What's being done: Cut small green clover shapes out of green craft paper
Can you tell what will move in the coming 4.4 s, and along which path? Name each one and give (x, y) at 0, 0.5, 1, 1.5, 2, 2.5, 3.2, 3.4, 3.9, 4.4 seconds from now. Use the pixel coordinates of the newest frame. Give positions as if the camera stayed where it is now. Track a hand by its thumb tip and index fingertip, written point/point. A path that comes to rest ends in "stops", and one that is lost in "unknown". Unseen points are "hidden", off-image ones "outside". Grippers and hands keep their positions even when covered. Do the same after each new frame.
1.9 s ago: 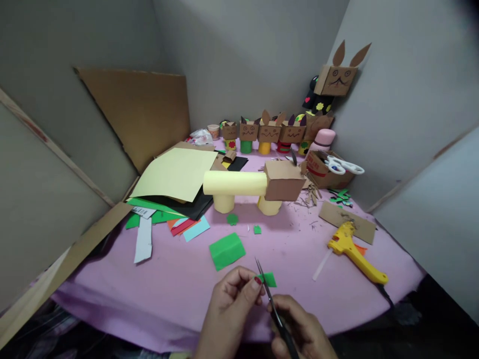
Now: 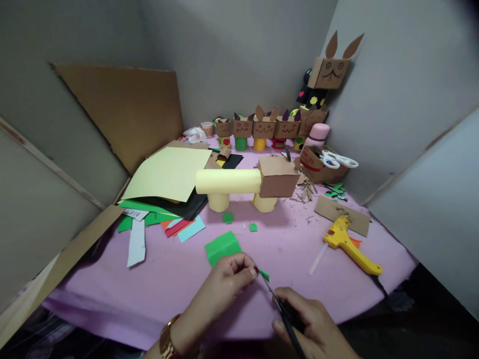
black-handled scissors: (281, 308) (281, 299) (280, 293) (283, 276) (279, 259) (279, 260) (281, 247) stops
small green paper clover piece: (263, 274) (265, 265) (266, 265) (260, 258) (256, 257) (241, 247) (250, 248) (255, 253) stops
left hand: (260, 271)/(253, 279) (264, 264)/(256, 271) (266, 265)/(258, 272) (261, 258)/(259, 267) (255, 254)/(256, 264) (241, 246)/(241, 256) (249, 249)/(253, 252) (253, 260)/(262, 256) (253, 265)/(262, 259) (258, 255)/(255, 266)
right hand: (275, 326)/(271, 314) (275, 318)/(271, 303) (273, 310)/(269, 300) (283, 291)/(278, 278) (289, 276)/(280, 248) (291, 280)/(276, 256) (266, 262)/(260, 267) (258, 254)/(250, 260) (259, 256)/(255, 261) (260, 254)/(259, 263)

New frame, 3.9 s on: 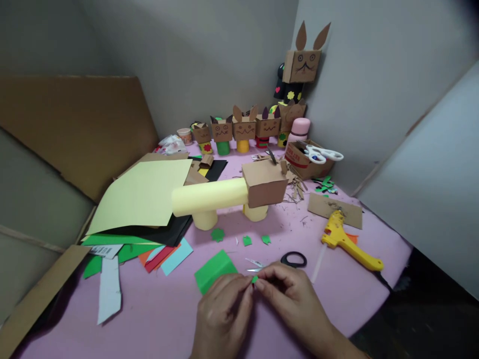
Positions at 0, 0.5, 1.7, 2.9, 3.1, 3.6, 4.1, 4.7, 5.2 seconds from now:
left hand: (252, 294)/(262, 286) (256, 282)/(255, 297) (260, 281)/(259, 277) (256, 287)/(262, 275) (256, 285)/(262, 276) (254, 279)/(260, 279) (256, 281)/(255, 303) (255, 280)/(255, 296) (253, 277)/(255, 300)
right hand: (258, 282)/(254, 288) (258, 281)/(259, 290) (263, 284)/(256, 287) (257, 286)/(254, 290) (257, 285)/(255, 291) (261, 280)/(257, 292) (257, 280)/(259, 290) (261, 269)/(264, 283) (259, 273)/(262, 290)

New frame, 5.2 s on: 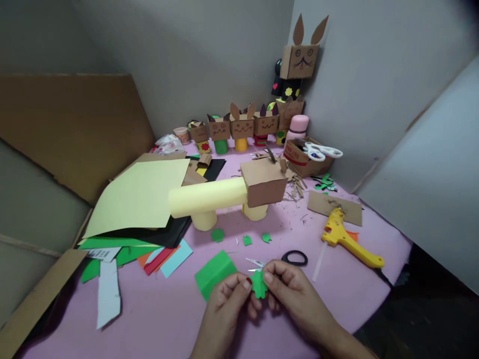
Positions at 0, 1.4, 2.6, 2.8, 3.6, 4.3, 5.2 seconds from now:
small green paper clover piece: (259, 284) (210, 254) stops
green paper rectangle: (216, 273) (217, 277) (256, 321) (260, 325) (271, 339) (260, 328) (266, 316)
left hand: (254, 278)/(256, 301) (216, 281)/(212, 261) (243, 320)/(244, 290) (258, 343)/(251, 302) (266, 331)/(266, 315) (255, 321)/(246, 328) (258, 320)/(265, 332)
right hand: (260, 274)/(263, 291) (259, 282)/(260, 295) (264, 303)/(262, 308) (274, 294)/(264, 305) (264, 323)/(262, 329) (264, 331)/(264, 323) (264, 326)/(265, 323)

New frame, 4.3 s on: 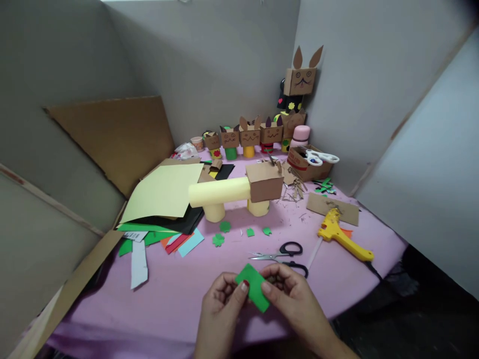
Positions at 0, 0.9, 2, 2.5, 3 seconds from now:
green paper rectangle: (254, 287) (260, 281) (258, 300) (254, 305) (245, 293)
left hand: (251, 283)/(245, 292) (253, 283)/(259, 296) (260, 286)/(259, 306) (259, 283)/(258, 294) (225, 256)/(224, 266)
right hand: (257, 287)/(259, 288) (257, 285)/(260, 289) (262, 274)/(266, 293) (255, 288)/(261, 308) (256, 296)/(262, 315)

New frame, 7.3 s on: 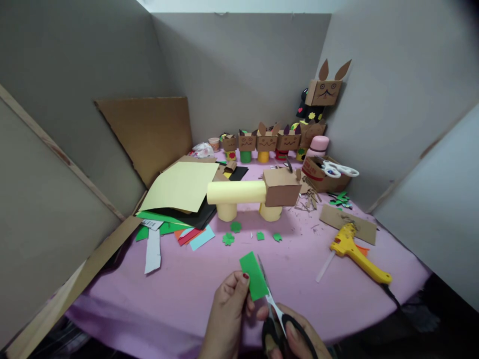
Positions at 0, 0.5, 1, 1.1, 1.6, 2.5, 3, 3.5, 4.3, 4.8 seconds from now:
black-handled scissors: hidden hidden (280, 303) (284, 289) (289, 264) (293, 267) (298, 264) stops
green paper rectangle: (254, 276) (257, 279) (257, 280) (255, 277) (255, 271) (260, 277) (266, 279) (266, 280) (272, 289) (272, 290)
green paper rectangle: hidden hidden hidden hidden hidden (251, 263) (251, 268) (236, 260) stops
left hand: (250, 274)/(250, 293) (252, 276)/(253, 295) (252, 277)/(254, 296) (252, 276)/(252, 294) (255, 270)/(251, 281) (257, 275)/(252, 287) (253, 273)/(250, 282) (257, 291)/(269, 293) (270, 286)/(259, 279) (270, 289)/(265, 295)

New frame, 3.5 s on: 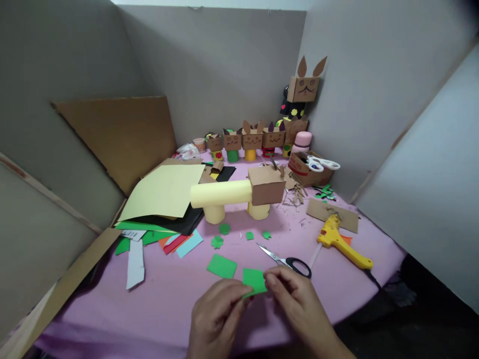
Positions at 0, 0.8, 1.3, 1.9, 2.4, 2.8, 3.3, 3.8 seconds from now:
green paper rectangle: (254, 282) (260, 291) (261, 291) (263, 294) (264, 301) (264, 296) (267, 298) (271, 302)
left hand: (245, 295)/(257, 296) (258, 289)/(248, 282) (259, 291)/(255, 297) (261, 296)/(265, 304) (265, 294)/(270, 304) (261, 293)/(264, 307) (264, 300)/(261, 286) (273, 322)/(268, 285)
right hand: (266, 277)/(261, 288) (265, 290)/(264, 315) (265, 285)/(266, 305) (268, 286)/(264, 301) (267, 288)/(262, 299) (264, 292)/(262, 289) (264, 290)/(270, 303) (268, 286)/(271, 299)

